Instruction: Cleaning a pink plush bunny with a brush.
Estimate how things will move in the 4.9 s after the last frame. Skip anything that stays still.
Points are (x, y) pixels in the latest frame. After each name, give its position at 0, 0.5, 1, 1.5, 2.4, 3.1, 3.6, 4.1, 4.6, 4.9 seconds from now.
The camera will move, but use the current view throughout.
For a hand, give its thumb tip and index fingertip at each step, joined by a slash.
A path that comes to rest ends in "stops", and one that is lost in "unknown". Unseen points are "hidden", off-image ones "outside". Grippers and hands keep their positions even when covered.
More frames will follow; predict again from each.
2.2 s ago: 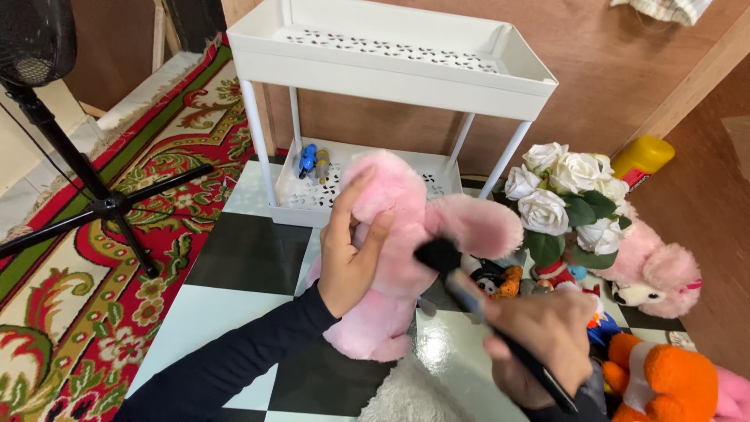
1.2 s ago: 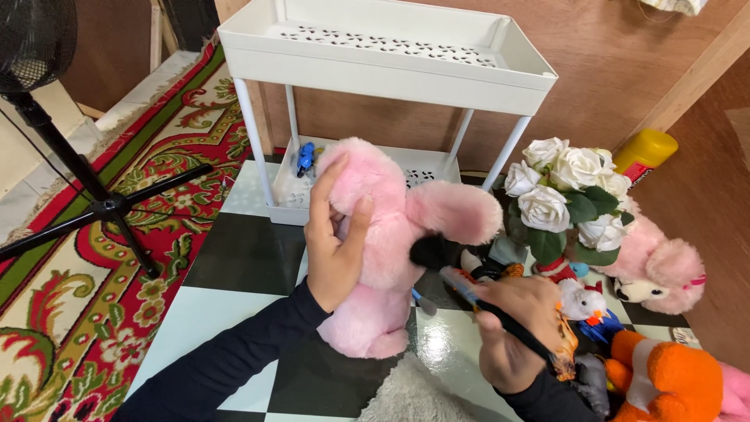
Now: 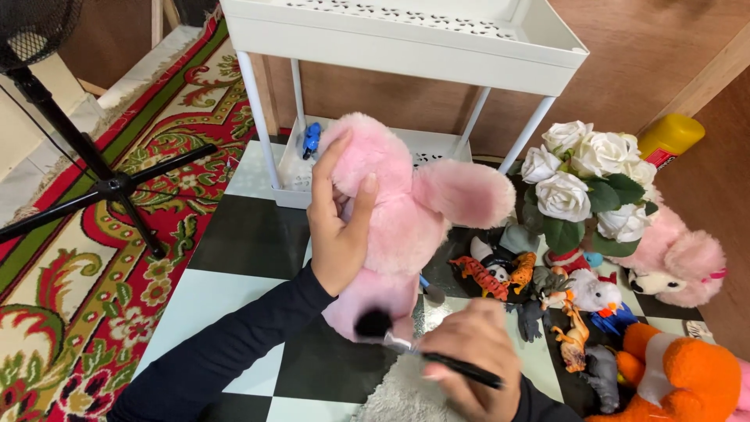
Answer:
pink plush bunny: (394, 227) (394, 229) (390, 230) (388, 254) (382, 239) (382, 239) (381, 239) (371, 242) stops
black makeup brush: (424, 354) (407, 347) (434, 326) (483, 306) (426, 379) (421, 368) (487, 298) (463, 310) (472, 277) (473, 298)
left hand: (372, 183)/(346, 139) (369, 183)/(343, 140) (365, 189)/(338, 146) (367, 297)/(363, 251) (357, 330)/(343, 247) (353, 328)/(341, 249) (382, 296)/(325, 238) (376, 281)/(316, 235) stops
right hand: (416, 369)/(421, 341) (407, 364)/(411, 334) (436, 347)/(432, 329) (490, 311)/(482, 300) (424, 383)/(425, 367) (422, 376)/(421, 355) (490, 301)/(485, 294) (477, 309)/(469, 297) (481, 281)/(474, 274) (490, 298)/(478, 288)

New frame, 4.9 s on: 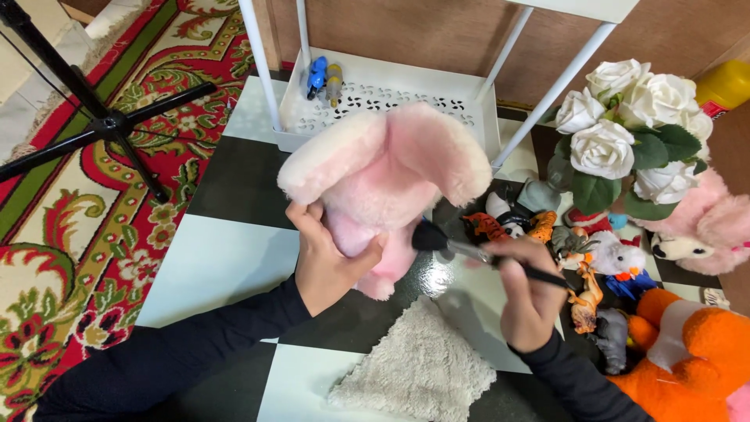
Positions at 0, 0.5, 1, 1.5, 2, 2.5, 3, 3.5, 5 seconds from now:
black makeup brush: (489, 258) (485, 248) (507, 255) (551, 260) (534, 281) (479, 269) (503, 248) (485, 277) (490, 288)
left hand: (383, 237)/(320, 189) (376, 238)/(304, 174) (370, 238)/(316, 172) (374, 239)/(300, 153) (387, 236)/(331, 158) stops
right hand: (509, 258)/(496, 247) (489, 256)/(484, 247) (517, 258)/(512, 244) (564, 267)/(570, 245) (517, 290)/(526, 269) (477, 274)/(488, 257) (516, 249)/(518, 235) (492, 271)/(489, 263) (498, 284)/(510, 263)

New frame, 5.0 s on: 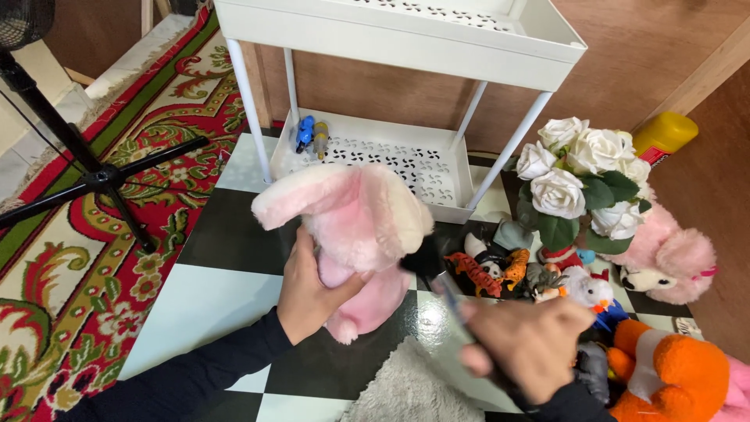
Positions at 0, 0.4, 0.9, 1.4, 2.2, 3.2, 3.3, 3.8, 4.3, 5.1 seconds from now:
pink plush bunny: (355, 244) (354, 243) (357, 241) (363, 242) (361, 230) stops
black makeup brush: (464, 319) (454, 315) (478, 263) (510, 252) (437, 318) (448, 319) (457, 324) (494, 309) (526, 291) (487, 292)
left hand: (367, 275)/(319, 209) (365, 274)/(319, 212) (362, 272)/(324, 217) (355, 272)/(339, 205) (378, 242)/(339, 181) (361, 242)/(349, 189) (360, 243)/(353, 191) (346, 254)/(350, 201) (352, 257)/(355, 200) (348, 247)/(351, 200)
right hand: (471, 315)/(480, 295) (457, 313)/(463, 298) (463, 275)/(474, 261) (502, 249)/(513, 246) (429, 318)/(438, 308) (439, 323)/(443, 311) (454, 323)/(458, 317) (502, 313)/(509, 300) (555, 286)/(528, 277) (495, 275)/(484, 285)

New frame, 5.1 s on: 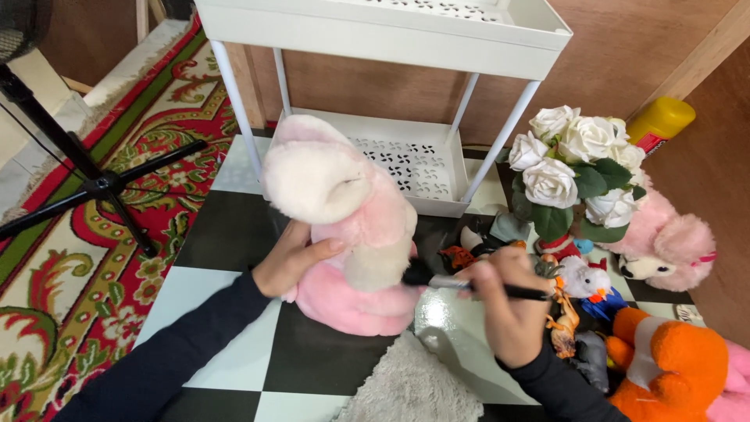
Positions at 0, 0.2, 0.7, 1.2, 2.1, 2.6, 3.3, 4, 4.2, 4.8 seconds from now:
pink plush bunny: (353, 226) (354, 233) (370, 218) (369, 215) (367, 210) (366, 212) stops
black makeup brush: (475, 285) (496, 279) (433, 310) (485, 275) (406, 345) (453, 328) (421, 326) (460, 324) (417, 333) (463, 314)
left hand: (336, 244)/(341, 198) (351, 281)/(312, 212) (380, 259)/(345, 210) (380, 255)/(348, 204) (380, 250)/(343, 206) (380, 252)/(344, 205) (385, 260)/(352, 205) (380, 261)/(348, 207) stops
right hand: (481, 268)/(472, 278) (513, 257)/(489, 268) (429, 309)/(433, 304) (479, 260)/(484, 265) (388, 361)/(404, 342) (429, 324)/(443, 303) (415, 337)/(416, 316) (459, 324)/(463, 319) (421, 342)/(420, 333) (455, 308)/(457, 301)

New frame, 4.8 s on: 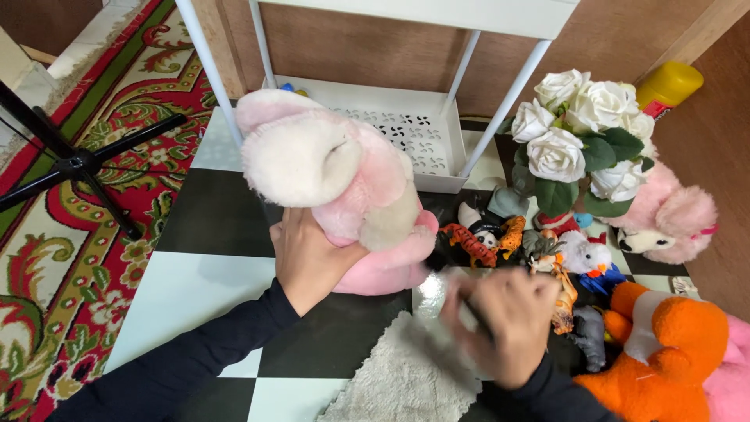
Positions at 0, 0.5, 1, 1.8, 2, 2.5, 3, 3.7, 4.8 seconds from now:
black makeup brush: (464, 299) (406, 335) (415, 328) (484, 321) (479, 317) (442, 344) (448, 328) (374, 351) (379, 336)
left hand: (377, 244)/(336, 186) (377, 243)/(336, 184) (372, 240)/(330, 185) (351, 251)/(349, 181) (345, 245)/(349, 188) (344, 236)/(344, 187) (341, 237)/(343, 182) (340, 294)/(347, 260) (324, 263)/(318, 249)
right hand: (455, 292)/(458, 285) (411, 348)/(407, 342) (428, 320)/(410, 309) (472, 317)/(476, 311) (469, 315)/(479, 303) (429, 341)/(436, 337) (442, 328)/(447, 318) (377, 366)/(377, 355) (368, 344)/(379, 323)

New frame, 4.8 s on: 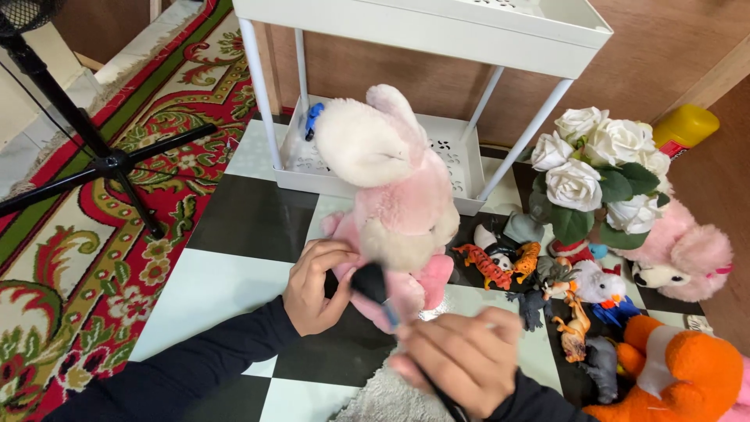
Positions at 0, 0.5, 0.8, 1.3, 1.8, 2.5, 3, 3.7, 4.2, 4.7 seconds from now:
black makeup brush: (405, 340) (401, 347) (398, 325) (368, 299) (416, 245) (373, 288) (436, 324) (498, 322) (478, 294) (460, 329)
left hand: (350, 270)/(347, 255) (352, 268)/(349, 254) (357, 277)/(357, 259) (356, 290)/(360, 269) (353, 288)/(361, 277) (352, 288)/(354, 278) (354, 292)/(362, 278) (393, 283)/(348, 225) (398, 250)/(349, 179) (375, 245)/(354, 176)
right hand: (394, 347)/(407, 327) (384, 345)/(401, 333) (378, 334)/(401, 322) (350, 287)/(367, 272) (391, 230)/(407, 229) (359, 280)/(369, 274) (421, 348)/(437, 318) (492, 328)/(489, 308) (472, 295)/(472, 283) (444, 330)/(457, 314)

